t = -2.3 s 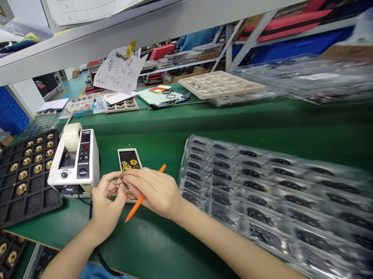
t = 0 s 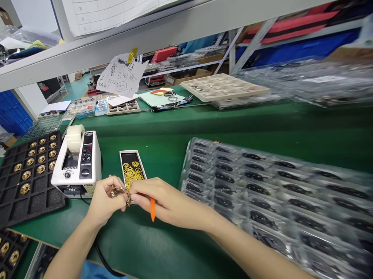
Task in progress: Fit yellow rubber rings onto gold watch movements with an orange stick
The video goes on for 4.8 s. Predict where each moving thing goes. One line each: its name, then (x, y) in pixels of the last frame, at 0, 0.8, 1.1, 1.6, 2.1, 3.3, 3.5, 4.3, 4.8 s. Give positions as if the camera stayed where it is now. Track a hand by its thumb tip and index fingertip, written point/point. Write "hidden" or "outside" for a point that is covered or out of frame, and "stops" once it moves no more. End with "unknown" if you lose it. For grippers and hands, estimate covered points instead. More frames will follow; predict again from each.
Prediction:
orange stick: (153, 208) (149, 186) (149, 180) (158, 170) (148, 176) (151, 176) (148, 193) (144, 129) (184, 145)
gold watch case: (122, 195) (125, 184) (123, 181) (130, 167) (132, 188) (131, 188) (128, 218) (138, 144) (138, 144)
gold watch case: (25, 188) (25, 188) (25, 188) (25, 188) (25, 188) (25, 188) (25, 188) (26, 190) (42, 176)
left hand: (132, 197)/(119, 197) (116, 183)/(129, 177) (116, 201)/(120, 186) (79, 194)/(79, 200) (125, 190)/(124, 202) (112, 184)/(114, 185) (148, 227)/(142, 204) (29, 189)/(27, 190) (36, 175)/(37, 170)
right hand: (129, 193)/(146, 207) (126, 175)/(134, 193) (126, 180)/(134, 188) (135, 174)/(139, 179) (140, 187)/(140, 190) (142, 185)/(144, 190) (139, 208)/(138, 208) (138, 133)/(142, 137) (178, 129)/(168, 148)

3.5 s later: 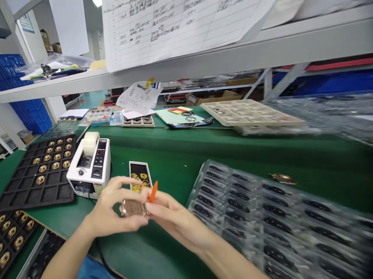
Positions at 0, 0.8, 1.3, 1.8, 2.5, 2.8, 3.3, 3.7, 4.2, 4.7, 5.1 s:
orange stick: (153, 194) (157, 142) (192, 160) (171, 187) (171, 196) (157, 207) (189, 197) (146, 199) (150, 189) (153, 180) (173, 150)
gold watch case: (133, 208) (183, 153) stops
gold watch case: (40, 180) (41, 180) (60, 168) (127, 172) (130, 176) (131, 177) (126, 183) (133, 185) (138, 190) (125, 178) (127, 179)
left hand: (149, 221)/(146, 203) (43, 179)/(42, 180) (57, 165)/(57, 162) (127, 174)/(125, 162) (130, 179)/(128, 167) (132, 179)/(130, 168) (140, 184)/(131, 180) (139, 189)/(137, 178) (139, 197)/(142, 180) (128, 184)/(124, 169) (131, 185)/(127, 171)
right hand: (143, 203)/(142, 207) (151, 145)/(155, 150) (188, 145)/(177, 162) (152, 181)/(146, 185) (153, 188)/(144, 186) (146, 196)/(133, 193) (176, 186)/(158, 183) (142, 187)/(136, 187) (145, 188)/(142, 192) (157, 179)/(154, 184) (173, 157)/(175, 153)

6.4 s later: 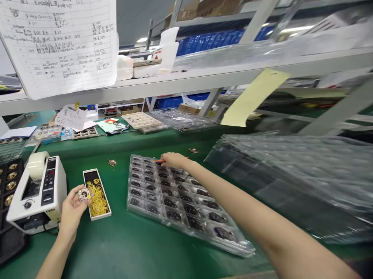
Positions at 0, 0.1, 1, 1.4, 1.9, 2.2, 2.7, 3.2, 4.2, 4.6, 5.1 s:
orange stick: (160, 161) (160, 161) (118, 161) (119, 150) (106, 174) (100, 181) (105, 175) (104, 181) (98, 189) (101, 186) (98, 187)
gold watch case: (85, 195) (85, 194) (90, 201) (89, 198) (82, 193) (84, 194) (85, 192) (87, 194) stops
round metal case back: hidden hidden hidden (117, 155) (89, 187) (87, 191) (89, 190) (88, 193) stops
left hand: (91, 196)/(84, 186) (92, 198)/(85, 187) (96, 206)/(90, 192) (96, 203)/(90, 190) (88, 195)/(81, 183) (89, 197)/(83, 186) (91, 196)/(85, 184) (92, 198)/(86, 185) (89, 194)/(87, 189) (87, 193)/(86, 190) (88, 197)/(91, 198)
right hand: (160, 165)/(161, 162) (160, 165)/(161, 162) (120, 167)/(120, 164) (113, 156)/(115, 158) (90, 182)/(94, 188) (87, 189)/(89, 193) (88, 187)/(92, 189) (88, 190)/(92, 194) (91, 192)/(96, 199) (89, 193)/(90, 189) (89, 193)/(93, 194)

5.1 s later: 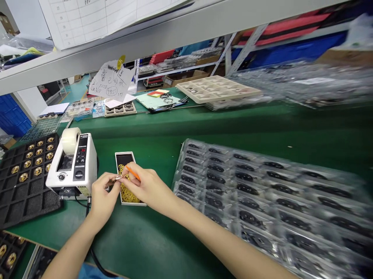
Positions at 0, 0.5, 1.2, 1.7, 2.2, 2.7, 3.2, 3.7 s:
orange stick: (133, 173) (127, 196) (138, 201) (133, 207) (139, 188) (142, 178) (146, 179) (139, 184)
gold watch case: (119, 178) (119, 185) (117, 184) (116, 182) (115, 186) (115, 181) (119, 173) (116, 188)
round metal case back: (120, 177) hidden hidden hidden (115, 185) (117, 179) (118, 173) (116, 188)
left hand: (120, 180)/(123, 182) (121, 177)/(120, 175) (119, 184)/(121, 176) (121, 184)/(119, 179) (124, 184)/(122, 182) (111, 180)/(119, 173) (67, 198)/(78, 200) (90, 195)/(91, 210)
right hand: (122, 177)/(127, 179) (124, 178)/(120, 181) (125, 184)/(118, 183) (122, 182)/(120, 184) (124, 183)/(127, 191) (118, 176)/(133, 193) (119, 178)/(132, 188) (122, 185)/(129, 193)

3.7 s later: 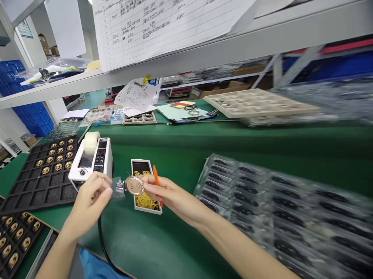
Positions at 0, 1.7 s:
gold watch case: (134, 185) (136, 195)
round metal case back: (134, 185) (136, 195)
left hand: (111, 188)/(110, 200) (154, 207)/(154, 186)
right hand: (142, 182)/(146, 193) (144, 190)/(139, 195)

